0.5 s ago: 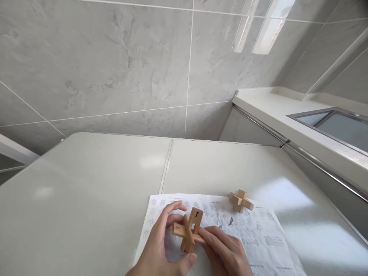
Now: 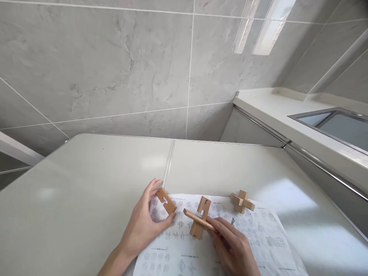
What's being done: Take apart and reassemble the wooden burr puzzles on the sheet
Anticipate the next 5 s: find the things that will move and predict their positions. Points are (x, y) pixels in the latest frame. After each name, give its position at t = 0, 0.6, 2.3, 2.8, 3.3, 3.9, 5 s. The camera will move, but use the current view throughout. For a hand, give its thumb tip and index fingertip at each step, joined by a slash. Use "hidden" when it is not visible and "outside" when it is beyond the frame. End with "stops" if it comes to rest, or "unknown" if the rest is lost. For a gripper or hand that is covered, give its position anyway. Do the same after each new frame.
flat wooden piece with T-shaped notch: (166, 201) (158, 199) stops
flat wooden piece with wide side notch: (201, 218) (200, 217) (189, 258) (189, 255) (148, 207) (147, 217) hidden
flat wooden piece with oval slot: (199, 220) (199, 219) outside (184, 271) (189, 265) (170, 196) (171, 197)
left hand: (173, 210)/(157, 180) (161, 206)/(158, 183) (192, 243)/(174, 253) (195, 240)/(174, 254) (144, 193)/(134, 213) (147, 202)/(135, 222) (177, 209)/(180, 195)
right hand: (211, 228)/(202, 222) (211, 228)/(202, 222) outside/(177, 272) unknown

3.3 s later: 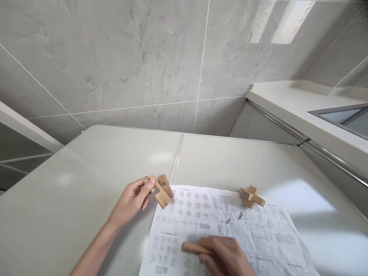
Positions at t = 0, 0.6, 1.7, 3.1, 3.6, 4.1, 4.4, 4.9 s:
flat wooden piece with wide side notch: (159, 193) (160, 202) hidden (158, 196) stops
flat wooden piece with oval slot: (197, 248) (179, 186) stops
notched wooden block with heart mark: (252, 197) (252, 197) (252, 194) (214, 222) (215, 226) (213, 219) (217, 225) (201, 204)
notched pale wooden block: (252, 197) (252, 197) (253, 194) (214, 222) (216, 224) (216, 219) (219, 225) (216, 223)
notched wooden block: (252, 197) (252, 197) (252, 194) (214, 218) (214, 220) (213, 215) (217, 219) (206, 203)
left hand: (155, 180)/(146, 199) (157, 190)/(146, 206) (185, 198)/(188, 185) (223, 245)/(219, 202) (223, 249)/(223, 208) (225, 237)/(221, 207) (233, 243)/(224, 209) (206, 209)/(208, 195)
right hand: (199, 258)/(193, 252) (181, 185)/(180, 181) (257, 203)/(254, 195) (216, 234)/(216, 237) (219, 225)/(216, 231) (207, 237)/(213, 206) (214, 232)/(217, 209) (210, 226)/(216, 205)

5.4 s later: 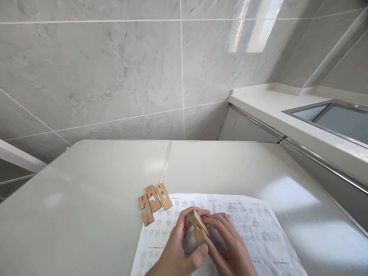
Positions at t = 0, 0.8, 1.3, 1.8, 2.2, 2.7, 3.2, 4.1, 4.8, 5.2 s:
notched wooden block with heart mark: (198, 228) (188, 221) (192, 228) (194, 232) (195, 231) (197, 227) (196, 229) (167, 256) (128, 253) (134, 250)
notched pale wooden block: (204, 230) (203, 228) (203, 228) (202, 230) (201, 230) (202, 227) (201, 229) (172, 246) (135, 243) (140, 241)
notched wooden block: (201, 224) (216, 207) (223, 218) (209, 223) (206, 223) (208, 220) (207, 223) (181, 239) (142, 237) (146, 233)
left hand: (207, 248)/(202, 212) (187, 236)/(193, 204) (186, 246)/(200, 208) (201, 261)/(205, 211) (202, 251)/(205, 214) (201, 246)/(205, 210) (202, 249)/(207, 212) (179, 245)/(172, 218) (149, 236)/(135, 215) (151, 236)/(140, 211)
right hand: (205, 235)/(199, 227) (219, 215)/(213, 219) (216, 216)/(227, 231) (210, 225)/(217, 239) (210, 226)/(210, 236) (212, 222)/(210, 229) (212, 224)/(210, 235) (208, 230)/(209, 243) (207, 232)/(208, 244) (206, 233)/(207, 244)

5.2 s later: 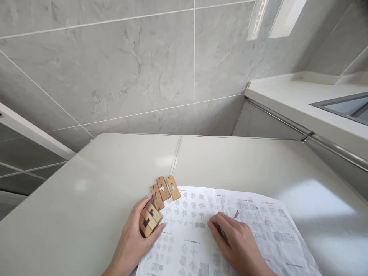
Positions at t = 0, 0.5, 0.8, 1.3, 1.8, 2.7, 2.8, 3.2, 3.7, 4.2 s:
flat wooden piece with T-shaped notch: (163, 189) (163, 189) (163, 189) (165, 193) (167, 191) (171, 191) (172, 189) (181, 187) (206, 205) (204, 197)
flat wooden piece with wide side notch: (158, 197) (158, 197) (158, 197) (157, 198) (160, 197) (163, 193) (165, 191) (177, 198) (196, 208) (193, 208)
flat wooden piece with oval slot: (173, 187) (173, 187) (173, 187) (173, 188) (176, 187) (179, 186) (180, 186) (189, 186) (215, 204) (217, 207)
left hand: (160, 219)/(151, 196) (152, 191)/(149, 180) (158, 180)/(157, 171) (169, 205)/(160, 175) (169, 217)/(168, 176) (178, 210)/(181, 174) (180, 207)/(183, 173) (191, 204)/(194, 173) (213, 225)/(214, 190) (197, 216)/(186, 222)
right hand: (212, 222)/(213, 233) (212, 224)/(212, 234) (213, 223)/(212, 234) (213, 223)/(213, 234) (213, 223)/(213, 234) (213, 223)/(213, 233) (214, 222)/(213, 233) (214, 221)/(214, 233) (220, 215)/(216, 208) (222, 222)/(218, 213)

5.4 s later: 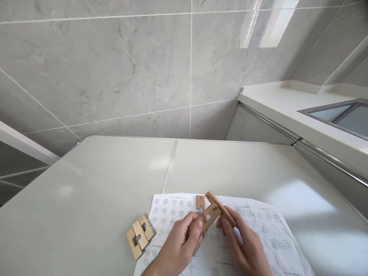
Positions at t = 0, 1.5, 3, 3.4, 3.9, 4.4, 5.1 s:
flat wooden piece with T-shaped notch: (201, 202) (201, 202) (201, 202) (201, 202) (201, 202) (211, 204) (203, 219)
flat wooden piece with wide side notch: (209, 217) (206, 217) (208, 216) (207, 215) (185, 196) (191, 201) (212, 215)
flat wooden piece with oval slot: (221, 209) (205, 220) (203, 220) (201, 220) (185, 202) (190, 207) (197, 216)
left hand: (204, 220)/(204, 236) (201, 218)/(204, 234) (203, 224)/(206, 235) (202, 223)/(205, 236) (184, 206)/(184, 223) (189, 210)/(192, 223) (202, 227)/(207, 237)
right hand: (224, 223)/(217, 211) (215, 235)/(205, 212) (219, 236)/(204, 215) (220, 237)/(205, 222) (213, 227)/(209, 204) (212, 212)/(210, 190) (213, 242)/(195, 203)

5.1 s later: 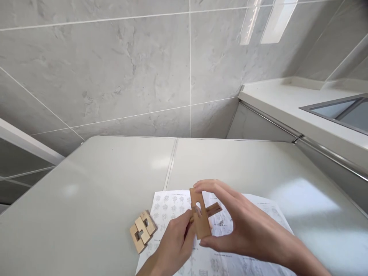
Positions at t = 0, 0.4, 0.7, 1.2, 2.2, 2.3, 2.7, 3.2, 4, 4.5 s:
flat wooden piece with T-shaped notch: (200, 214) (203, 220) (206, 221) (209, 223) (213, 227) (214, 226) (216, 227) (259, 198) (263, 199) (263, 199)
flat wooden piece with wide side notch: (210, 211) (213, 218) (215, 219) (213, 219) (216, 218) (220, 216) (235, 206) (252, 194) (270, 197) (270, 197)
flat wooden piece with oval slot: (197, 212) (200, 219) (203, 219) (203, 224) (205, 225) (205, 224) (205, 225) (259, 192) stops
left hand: (201, 222)/(206, 232) (202, 230)/(212, 234) (202, 229)/(207, 239) (201, 225)/(204, 238) (203, 227)/(206, 236) (203, 227)/(207, 234) (204, 228)/(209, 233) (205, 230)/(211, 220) (206, 231)/(212, 222) (164, 226)/(162, 213)
right hand: (211, 236)/(193, 199) (218, 237)/(197, 216) (226, 239)/(203, 223) (229, 237)/(210, 228) (231, 241)/(216, 227) (232, 236)/(219, 227) (231, 231)/(222, 227) (263, 209)/(260, 200) (267, 182)/(266, 175) (250, 194)/(245, 186)

